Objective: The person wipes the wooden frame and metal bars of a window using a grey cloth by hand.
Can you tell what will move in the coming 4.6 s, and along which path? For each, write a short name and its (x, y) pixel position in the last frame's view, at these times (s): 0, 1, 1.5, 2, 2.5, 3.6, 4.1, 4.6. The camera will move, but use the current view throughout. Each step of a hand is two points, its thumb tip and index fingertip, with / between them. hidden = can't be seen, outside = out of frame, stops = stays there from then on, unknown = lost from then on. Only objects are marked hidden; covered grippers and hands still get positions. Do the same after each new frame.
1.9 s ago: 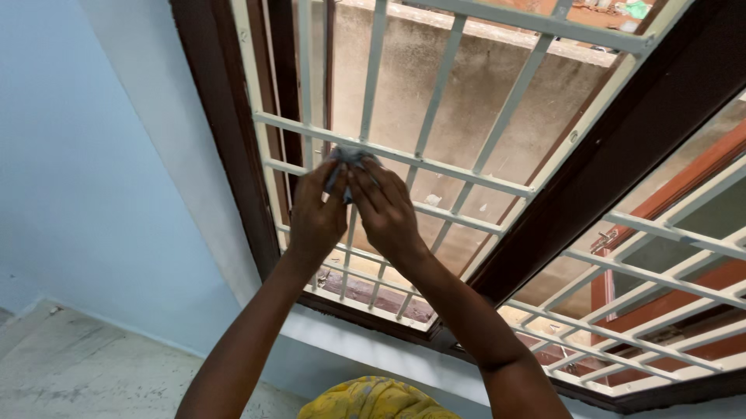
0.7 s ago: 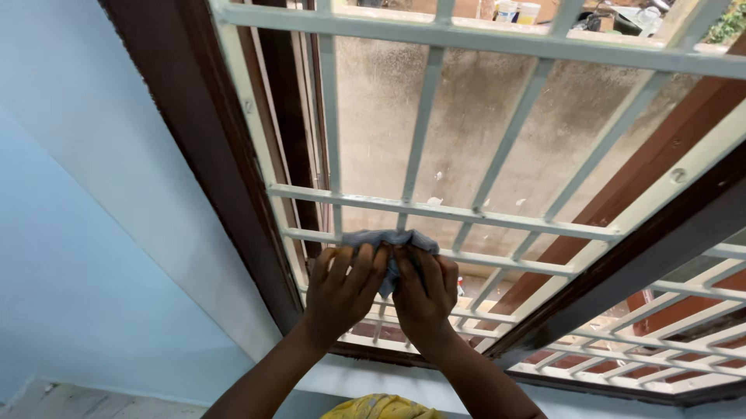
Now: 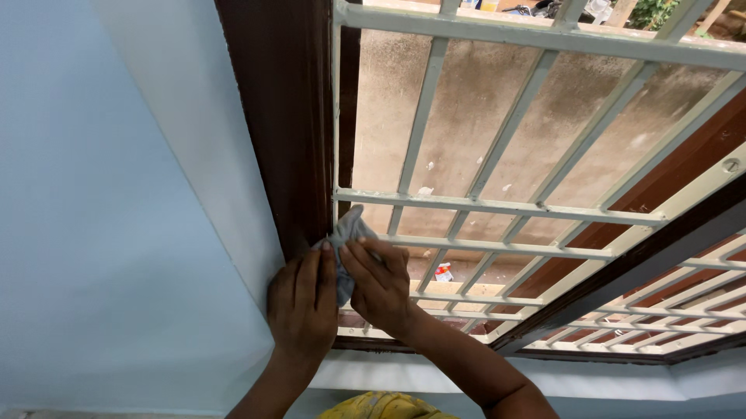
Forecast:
grey cloth: (347, 242) (371, 254) (421, 296) (430, 316) (489, 282) (567, 324) (559, 303) (645, 253)
left hand: (326, 272)/(323, 245) (378, 300)/(370, 258) (401, 332)/(420, 298) (413, 322)/(420, 300) (481, 301)/(491, 270) (542, 341)/(550, 319) (536, 348)/(556, 308) (602, 291)/(638, 253)
right hand: (352, 269)/(349, 241) (368, 280)/(377, 256) (410, 318)/(432, 303) (432, 331)/(440, 307) (476, 288)/(493, 269) (546, 331)/(576, 326) (548, 326)/(561, 308) (640, 260)/(646, 235)

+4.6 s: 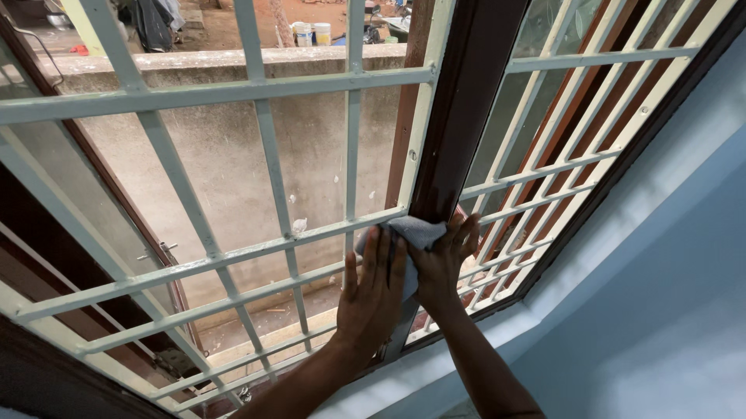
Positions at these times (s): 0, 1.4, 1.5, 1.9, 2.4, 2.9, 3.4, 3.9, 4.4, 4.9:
grey cloth: (408, 240) (168, 282) (96, 303) (53, 389) outside (218, 418) outside outside (265, 416) (289, 416)
left hand: (397, 281)/(402, 242) (146, 331)/(130, 299) (80, 356)/(57, 321) (80, 418)/(53, 407) outside outside/(186, 416) outside outside outside outside
right hand: (404, 247)/(401, 226) (186, 304)/(181, 261) (128, 322)/(121, 285) (85, 405)/(51, 383) outside outside/(210, 411) outside outside outside/(265, 406) (318, 414)/(283, 391)

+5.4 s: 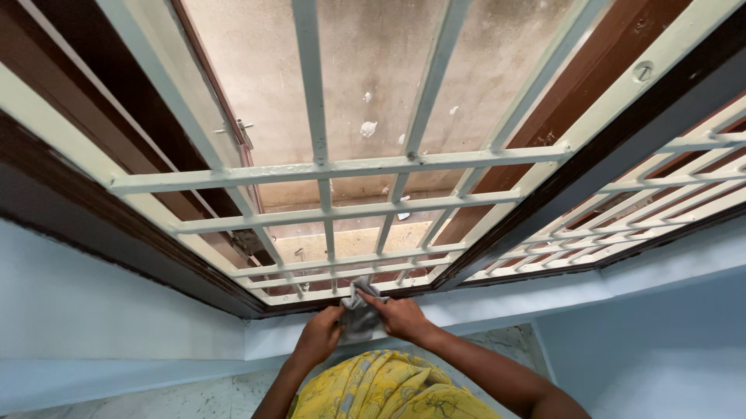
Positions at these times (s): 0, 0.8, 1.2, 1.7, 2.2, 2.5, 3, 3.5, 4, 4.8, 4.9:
grey cloth: (360, 310) (422, 288) (452, 289) (453, 289) (428, 327) (404, 374) (365, 383) (390, 374) (501, 300) (590, 186) (566, 200)
left hand: (341, 327)/(343, 308) (417, 306)/(415, 292) (424, 297)/(430, 284) (444, 314)/(444, 308) (425, 346)/(419, 338) (391, 370)/(382, 367) (351, 367)/(354, 351) (348, 364)/(352, 363) (458, 328)/(482, 311) (544, 229)/(583, 197) (529, 243)/(558, 213)
right hand: (387, 319)/(367, 290) (434, 305)/(424, 269) (451, 318)/(452, 290) (465, 302)/(461, 292) (433, 348)/(432, 333) (417, 360)/(418, 350) (386, 356)/(367, 353) (438, 364)/(426, 365) (510, 308)/(522, 283) (553, 219)/(618, 194) (533, 230)/(587, 210)

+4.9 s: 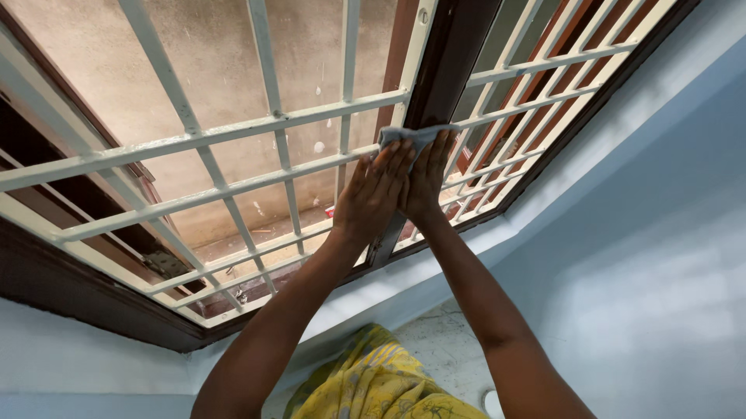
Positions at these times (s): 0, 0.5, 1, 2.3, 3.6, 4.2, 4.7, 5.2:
grey cloth: (414, 139) (389, 221) (366, 270) (151, 368) (248, 150) (374, 156) (77, 262) (207, 184)
left hand: (400, 180)/(409, 148) (374, 250)/(383, 226) (363, 300)/(362, 280) (197, 376)/(142, 370) (222, 178)/(223, 140) (364, 184)/(369, 161) (71, 302)/(62, 272) (189, 206)/(186, 178)
right hand: (403, 171)/(430, 141) (379, 236)/(392, 220) (359, 289)/(368, 262) (163, 351)/(149, 347) (277, 166)/(261, 145) (396, 170)/(392, 155) (133, 259)/(89, 250) (236, 188)/(220, 171)

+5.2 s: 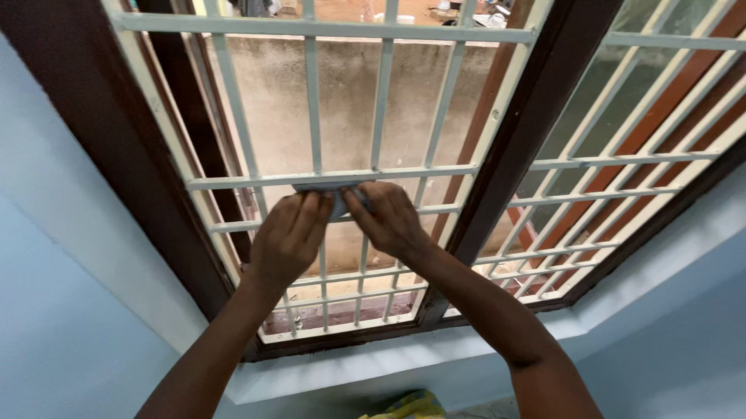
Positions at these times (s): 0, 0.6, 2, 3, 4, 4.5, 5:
grey cloth: (336, 198) (427, 209) (454, 209) (296, 210) (274, 236) (186, 217) (257, 241)
left hand: (320, 210)/(327, 190) (411, 228)/(418, 213) (442, 216)/(449, 200) (279, 210)/(281, 197) (255, 254)/(262, 226) (197, 227)/(192, 206) (246, 253)/(244, 223)
right hand: (351, 206)/(346, 190) (445, 228)/(440, 210) (466, 227)/(465, 209) (313, 213)/(308, 199) (302, 242)/(287, 233) (225, 239)/(217, 214) (277, 244)/(263, 229)

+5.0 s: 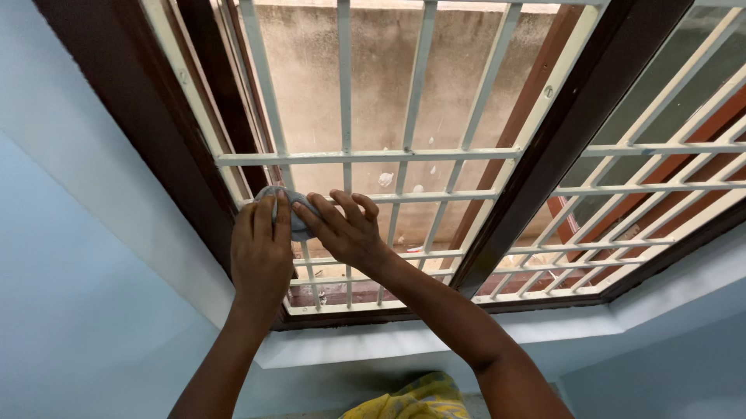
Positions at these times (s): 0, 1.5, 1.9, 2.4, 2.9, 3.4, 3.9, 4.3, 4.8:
grey cloth: (289, 212) (571, 167) (575, 164) (553, 191) (538, 205) (511, 232) (498, 258) (479, 283) (520, 252)
left hand: (279, 223)/(278, 194) (550, 193)/(557, 168) (546, 198)/(558, 172) (533, 219)/(545, 198) (526, 234)/(534, 210) (498, 255)/(506, 237) (479, 279)/(488, 264) (460, 308)/(471, 289) (501, 287)/(511, 269)
right hand: (308, 216)/(296, 201) (552, 184)/(578, 171) (548, 186)/(571, 175) (532, 208)/(553, 198) (521, 218)/(544, 211) (498, 245)/(517, 239) (484, 271)/(500, 263) (471, 293)/(483, 284) (521, 266)/(526, 262)

